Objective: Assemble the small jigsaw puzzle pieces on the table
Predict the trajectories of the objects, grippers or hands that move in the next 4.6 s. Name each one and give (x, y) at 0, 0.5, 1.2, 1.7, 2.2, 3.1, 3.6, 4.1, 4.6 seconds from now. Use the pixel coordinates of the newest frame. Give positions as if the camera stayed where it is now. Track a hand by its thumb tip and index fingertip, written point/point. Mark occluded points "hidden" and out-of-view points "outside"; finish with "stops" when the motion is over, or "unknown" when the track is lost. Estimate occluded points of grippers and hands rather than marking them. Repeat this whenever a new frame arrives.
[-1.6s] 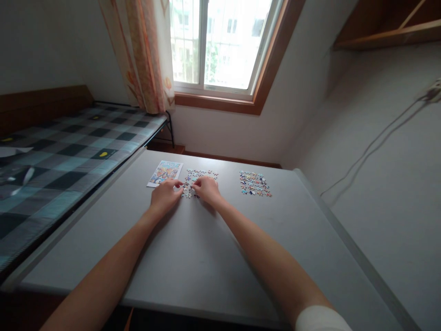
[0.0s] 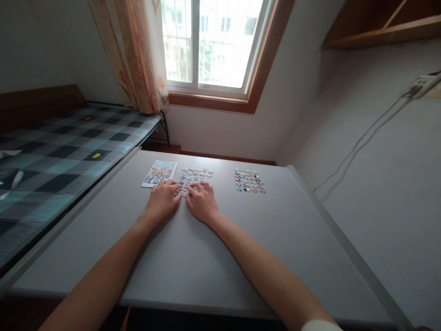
left hand: (181, 192)/(183, 189) (186, 195)/(189, 194) (187, 196)/(190, 195) (177, 186)/(178, 184) (175, 188)/(172, 186) (176, 195)/(172, 192) (182, 196)/(184, 195) (184, 195)/(186, 194) (180, 192)/(182, 189)
right hand: (187, 197)/(186, 189) (196, 194)/(191, 191) (195, 195)/(190, 195) (209, 185)/(200, 181) (205, 193)/(199, 192) (201, 196)/(199, 193) (194, 201)/(189, 199) (197, 200)/(190, 196) (190, 207)/(187, 199)

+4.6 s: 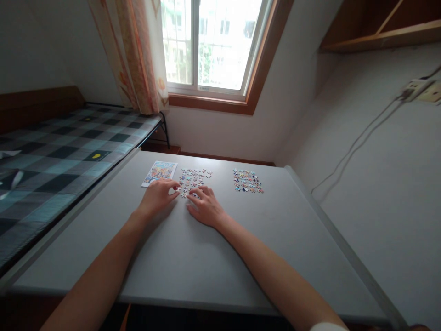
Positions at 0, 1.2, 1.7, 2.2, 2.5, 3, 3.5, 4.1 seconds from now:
left hand: (179, 192)/(181, 190) (175, 196)/(174, 196) (172, 188)/(172, 187) (172, 188)/(172, 187) (172, 187)/(172, 186) (174, 186)/(172, 187) (175, 187)/(168, 196) (172, 189)/(166, 198)
right hand: (188, 207)/(185, 199) (191, 199)/(189, 190) (206, 183)/(205, 179) (203, 180)/(207, 174) (202, 177)/(206, 173) (200, 177)/(202, 173) (215, 195)/(213, 195) (220, 206)/(226, 214)

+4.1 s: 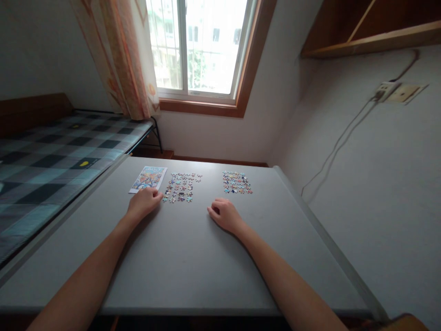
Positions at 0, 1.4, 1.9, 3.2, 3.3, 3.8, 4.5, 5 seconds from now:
right hand: (209, 208)/(216, 216) (209, 209)/(216, 216) (209, 210)/(216, 216) (209, 209)/(216, 216) (209, 209)/(216, 216) (209, 210)/(215, 216) (204, 182)/(201, 178) (199, 176)/(200, 174)

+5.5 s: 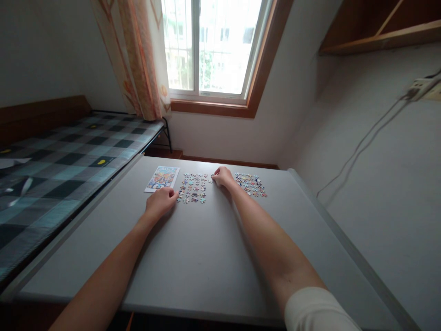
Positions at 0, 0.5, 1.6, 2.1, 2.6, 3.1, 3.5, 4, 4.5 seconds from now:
small multicolored jigsaw piece: (213, 176) (214, 186) (213, 210) (210, 205) (209, 205) stops
left hand: (178, 193)/(172, 201) (196, 198)/(196, 199) (206, 212)/(207, 210) (203, 206)/(203, 206) stops
right hand: (214, 179)/(214, 177) (214, 188)/(217, 187) (215, 209)/(212, 207) (214, 209)/(212, 205) (213, 210)/(210, 206) (214, 211)/(208, 203) stops

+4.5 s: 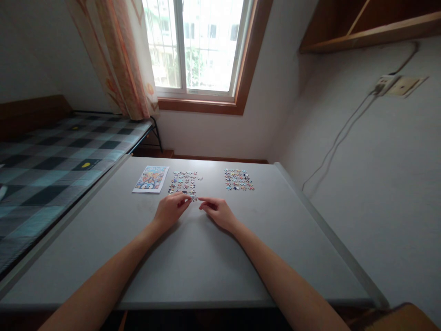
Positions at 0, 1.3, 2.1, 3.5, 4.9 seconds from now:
small multicolored jigsaw piece: (194, 199) (194, 199) (194, 199) (198, 205) (214, 195)
right hand: (203, 207)/(197, 200) (203, 207)/(197, 200) (203, 208)/(197, 201) (204, 206)/(201, 208) (219, 196)/(217, 198)

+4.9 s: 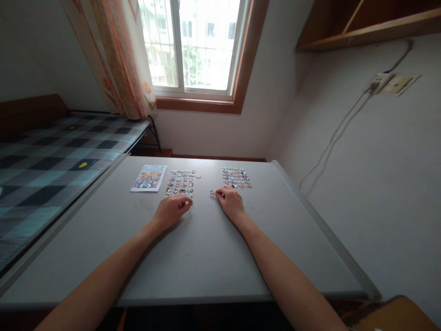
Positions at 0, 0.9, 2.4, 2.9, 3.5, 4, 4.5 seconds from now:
small multicolored jigsaw piece: (212, 193) (197, 203) stops
right hand: (217, 194)/(215, 196) (201, 202)/(199, 204) stops

